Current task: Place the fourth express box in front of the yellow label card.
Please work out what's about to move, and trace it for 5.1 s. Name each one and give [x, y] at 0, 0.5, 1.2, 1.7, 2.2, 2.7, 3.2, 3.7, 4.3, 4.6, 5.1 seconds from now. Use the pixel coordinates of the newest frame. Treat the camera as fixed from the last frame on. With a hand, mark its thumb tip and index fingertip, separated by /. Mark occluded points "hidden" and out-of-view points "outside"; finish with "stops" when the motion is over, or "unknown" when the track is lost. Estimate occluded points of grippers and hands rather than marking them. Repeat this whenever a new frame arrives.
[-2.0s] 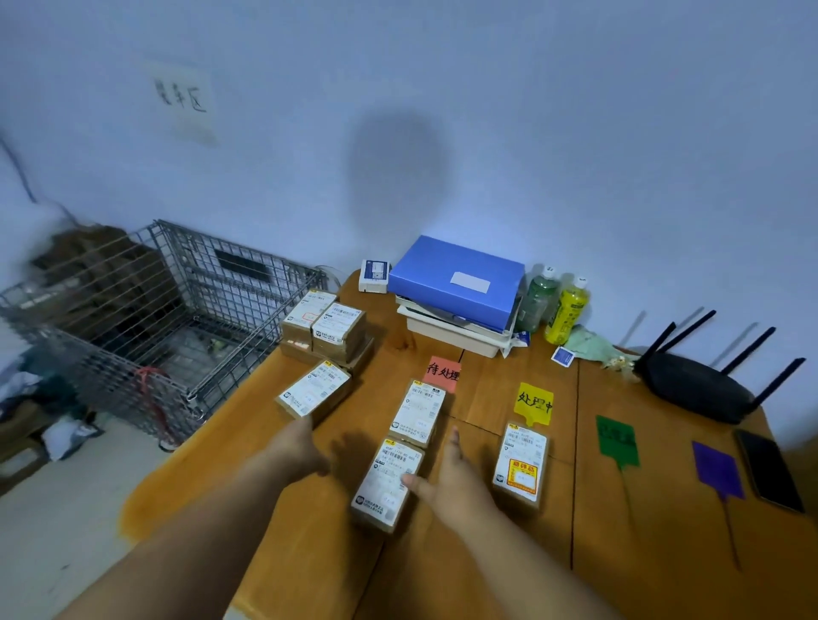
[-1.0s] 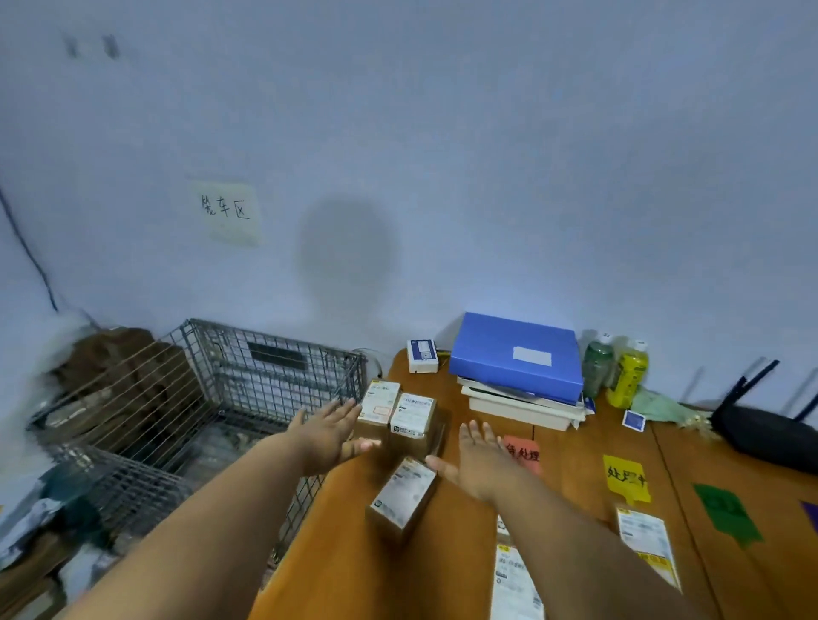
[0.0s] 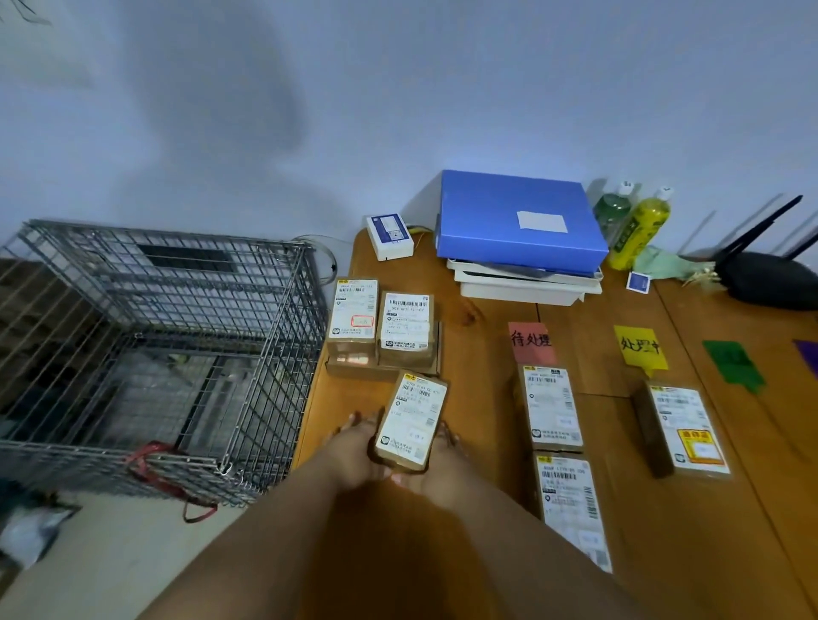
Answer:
long cardboard box with white label: [410, 421] [428, 423] outside hidden outside outside outside [794, 564] [765, 551] [805, 572] [805, 572]
left hand: [389, 469]/[380, 406] [411, 485]/[411, 447] outside unknown
right hand: [391, 475]/[433, 418] [415, 489]/[431, 445] unknown

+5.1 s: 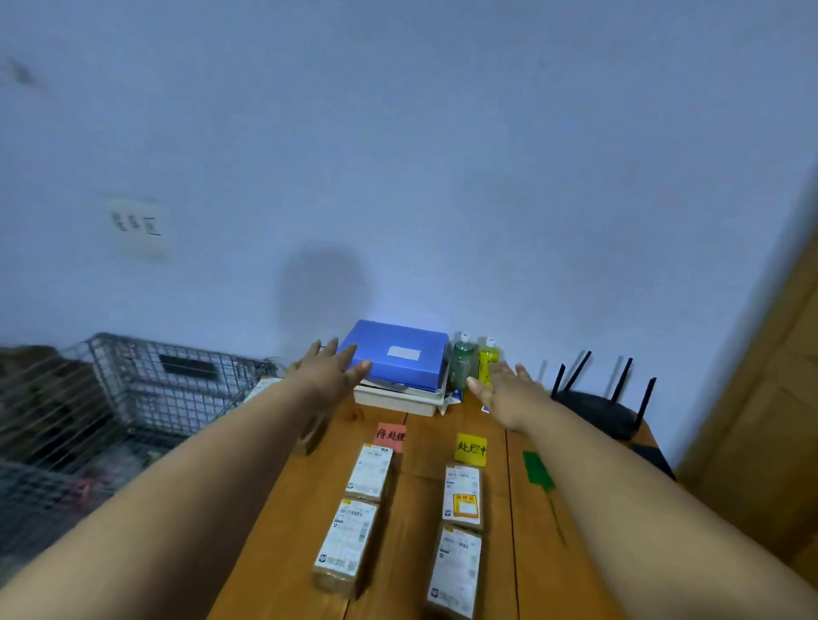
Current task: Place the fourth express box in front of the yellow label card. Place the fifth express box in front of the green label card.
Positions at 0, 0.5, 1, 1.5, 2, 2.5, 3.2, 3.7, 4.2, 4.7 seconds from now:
short cardboard box with white label: [289, 406] [289, 406] [289, 406] [289, 406] [290, 403] [298, 314] [284, 222] [310, 239] [382, 304] [503, 359]
left hand: [366, 358]/[351, 340] [271, 404]/[250, 357] [226, 395]/[235, 360] [260, 415]/[257, 379] [273, 419]/[275, 397] [289, 333]/[286, 305] [274, 248]/[263, 210] [300, 263]/[294, 227] [369, 327]/[373, 306] [491, 379]/[489, 363]
right hand: [468, 380]/[491, 360] [371, 383]/[402, 366] [294, 369]/[329, 359] [288, 407]/[323, 386] [277, 419]/[301, 404] [292, 337]/[314, 311] [285, 251]/[310, 207] [310, 266]/[333, 225] [376, 327]/[396, 302] [504, 384]/[515, 361]

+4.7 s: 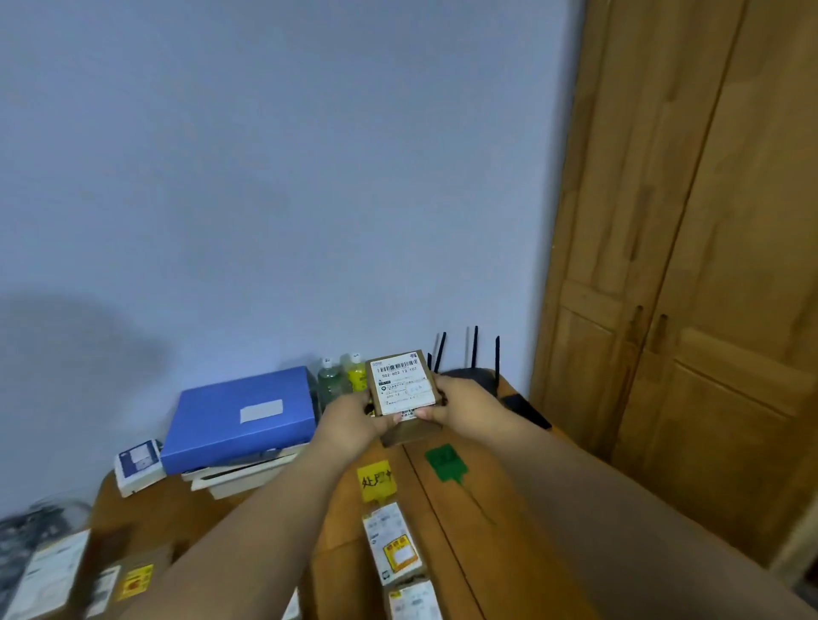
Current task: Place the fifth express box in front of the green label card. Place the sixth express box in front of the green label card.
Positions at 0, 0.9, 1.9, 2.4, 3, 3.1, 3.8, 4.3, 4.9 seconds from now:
short cardboard box with white label: [403, 386] [500, 464] [511, 494] stops
long cardboard box with red-outlined sticker: [49, 578] [49, 578] [49, 578] [49, 578] [49, 578] [49, 578] [49, 578] [54, 585] [23, 434]
left hand: [400, 415]/[389, 395] [493, 505]/[481, 484] [480, 482]/[448, 435] [356, 371]/[331, 351] outside outside outside outside/[20, 599] outside
right hand: [416, 414]/[414, 383] [509, 499]/[499, 474] [509, 456]/[512, 423] [453, 347]/[449, 329] [245, 401]/[262, 381] [211, 416]/[223, 391] [39, 574]/[98, 517] outside/[76, 582] [10, 489]/[30, 439]

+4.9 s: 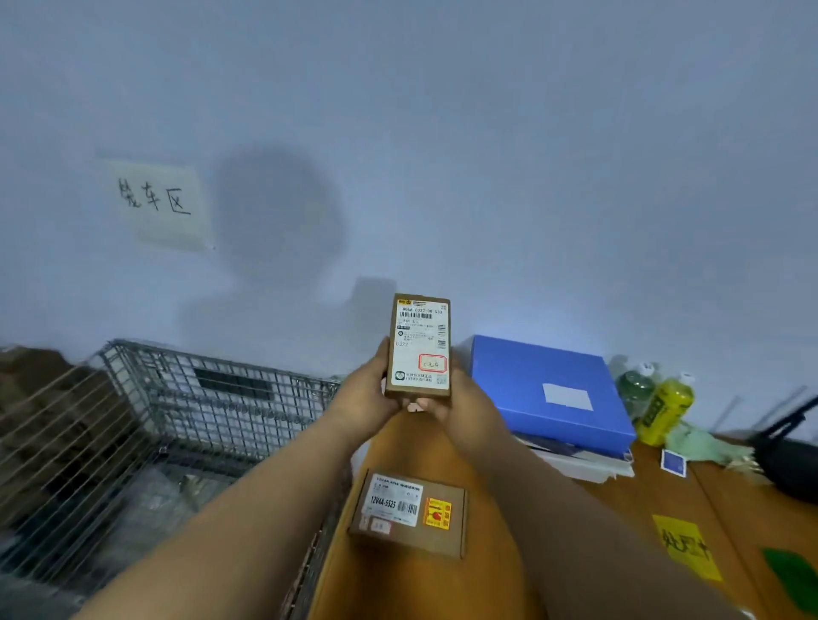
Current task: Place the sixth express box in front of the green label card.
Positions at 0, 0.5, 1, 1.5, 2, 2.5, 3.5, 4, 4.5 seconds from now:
long cardboard box with red-outlined sticker: [419, 345] [508, 240] [615, 254] [683, 267] [693, 265] outside outside outside outside
left hand: [412, 401]/[405, 336] [519, 331]/[494, 215] [628, 363]/[613, 234] [695, 396]/[685, 237] [718, 393]/[724, 237] outside outside outside outside
right hand: [420, 401]/[433, 356] [521, 329]/[565, 227] [646, 362]/[709, 243] [725, 396]/outside [743, 394]/outside outside outside outside outside

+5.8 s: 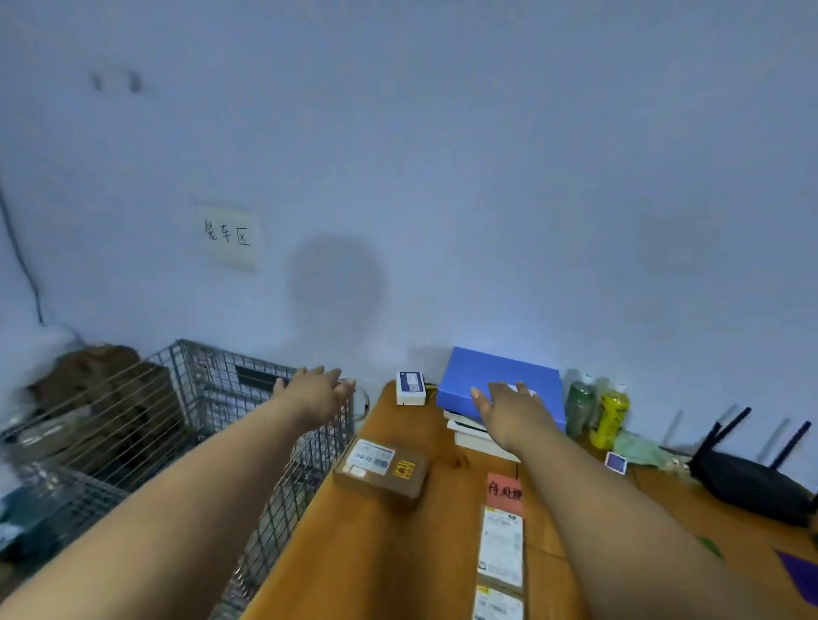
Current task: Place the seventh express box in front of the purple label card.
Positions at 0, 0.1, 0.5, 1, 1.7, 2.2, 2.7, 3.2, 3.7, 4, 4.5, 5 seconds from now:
flat cardboard box with yellow fragile sticker: [382, 469] [382, 469] [382, 469] [379, 466] [400, 387] [437, 240] [456, 200] [582, 269] outside outside outside outside
left hand: [354, 378]/[340, 367] [338, 365]/[325, 356] [334, 374]/[324, 374] [337, 436]/[339, 454] [352, 371]/[356, 375] [363, 223]/[376, 208] [363, 187]/[375, 167] [490, 247]/[502, 225] [757, 326]/[761, 290] outside outside outside
right hand: [477, 394]/[491, 382] [452, 379]/[472, 372] [426, 388]/[447, 388] [417, 455]/[426, 471] [439, 393]/[443, 393] [504, 244]/[506, 222] [541, 207]/[546, 175] [700, 284]/[716, 256] outside outside outside outside

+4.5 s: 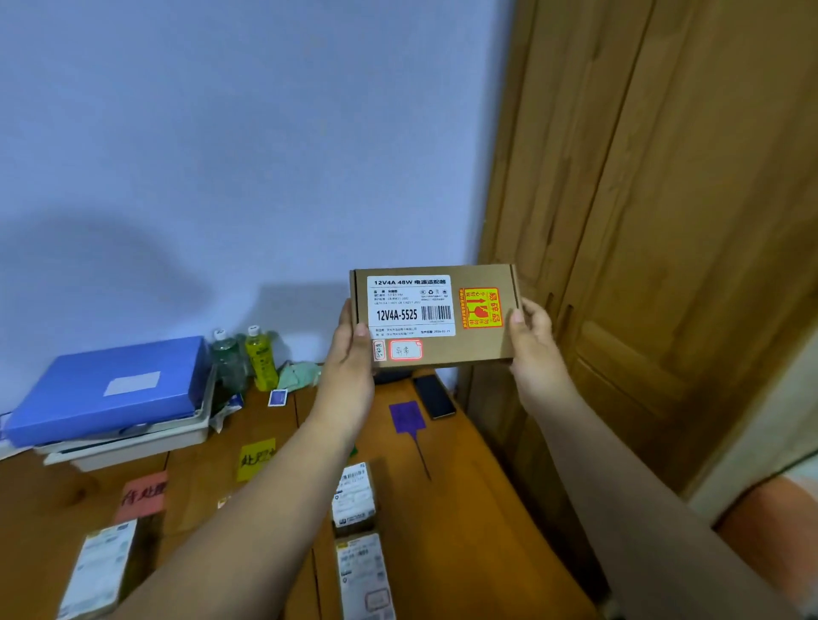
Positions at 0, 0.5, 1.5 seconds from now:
flat cardboard box with yellow fragile sticker: [436, 314] [446, 422] [438, 479]
left hand: [363, 322]/[355, 297] [400, 432]/[390, 419] [403, 486]/[380, 480]
right hand: [515, 309]/[515, 296] [498, 409]/[495, 406] [473, 465]/[485, 456]

